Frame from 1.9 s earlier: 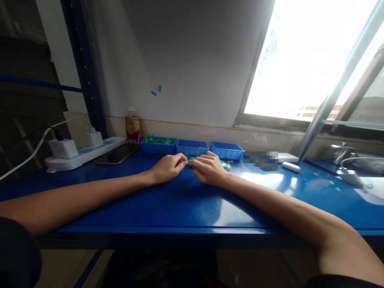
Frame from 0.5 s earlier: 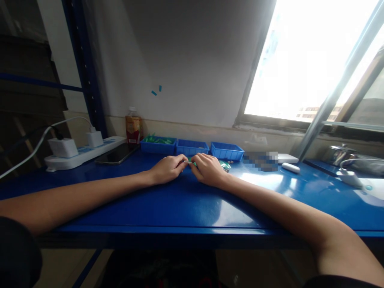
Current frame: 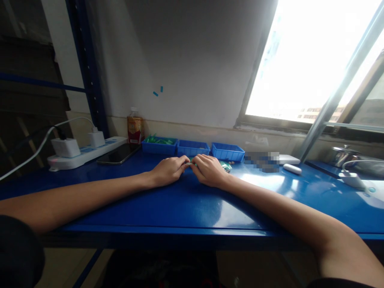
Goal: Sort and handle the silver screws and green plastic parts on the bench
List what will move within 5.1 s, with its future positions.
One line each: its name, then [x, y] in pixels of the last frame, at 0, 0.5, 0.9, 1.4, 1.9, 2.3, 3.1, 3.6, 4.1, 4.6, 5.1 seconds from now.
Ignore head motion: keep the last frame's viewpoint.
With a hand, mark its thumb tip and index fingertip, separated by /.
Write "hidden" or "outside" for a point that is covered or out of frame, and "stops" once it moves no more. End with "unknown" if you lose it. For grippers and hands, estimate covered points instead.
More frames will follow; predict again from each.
right hand: [191, 165]/[195, 167] [193, 167]/[196, 170] [192, 167]/[195, 170] [192, 166]/[193, 166] [192, 167]/[197, 171] [195, 167]/[197, 172] [192, 166]/[195, 168] [199, 166]/[190, 162] [202, 169]/[191, 170] [192, 168]/[193, 165] [192, 167]/[194, 166]

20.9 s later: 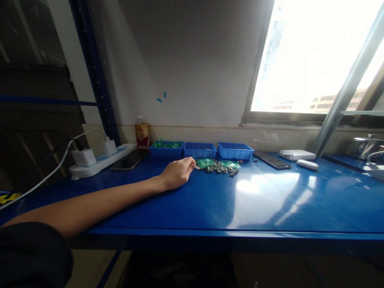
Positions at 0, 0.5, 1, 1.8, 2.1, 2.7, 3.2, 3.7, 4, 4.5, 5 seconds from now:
small bunch of silver screws: [197, 166] [198, 167] [193, 165] [195, 162] [192, 161] [193, 160] hidden hidden hidden hidden hidden
left hand: [195, 166]/[195, 168] [195, 166]/[195, 168] [194, 163]/[193, 167] [194, 167]/[196, 159] [194, 165]/[191, 163] [191, 164]/[192, 162] [191, 167]/[188, 164] [187, 166]/[186, 167] [191, 167]/[191, 166] [193, 169]/[195, 168] [194, 170]/[194, 168]

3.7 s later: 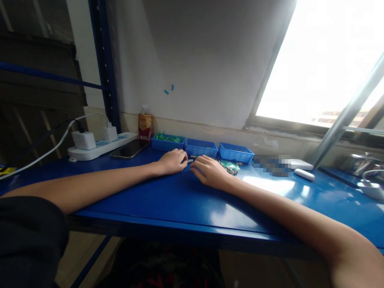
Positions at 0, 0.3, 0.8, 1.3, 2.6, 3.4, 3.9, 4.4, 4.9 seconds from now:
left hand: [187, 161]/[186, 162] [191, 163]/[191, 162] [194, 166]/[195, 164] [194, 167]/[194, 164] [192, 163]/[194, 160] [191, 160]/[191, 166] [191, 166]/[194, 159] [192, 164]/[195, 164] [191, 166]/[196, 165]
right hand: [192, 170]/[191, 169] [195, 168]/[195, 160] [197, 166]/[199, 164] [196, 164]/[198, 163] [197, 164]/[197, 164] [197, 165]/[197, 165] [199, 164]/[198, 164] [198, 166]/[200, 170] [197, 167]/[200, 169]

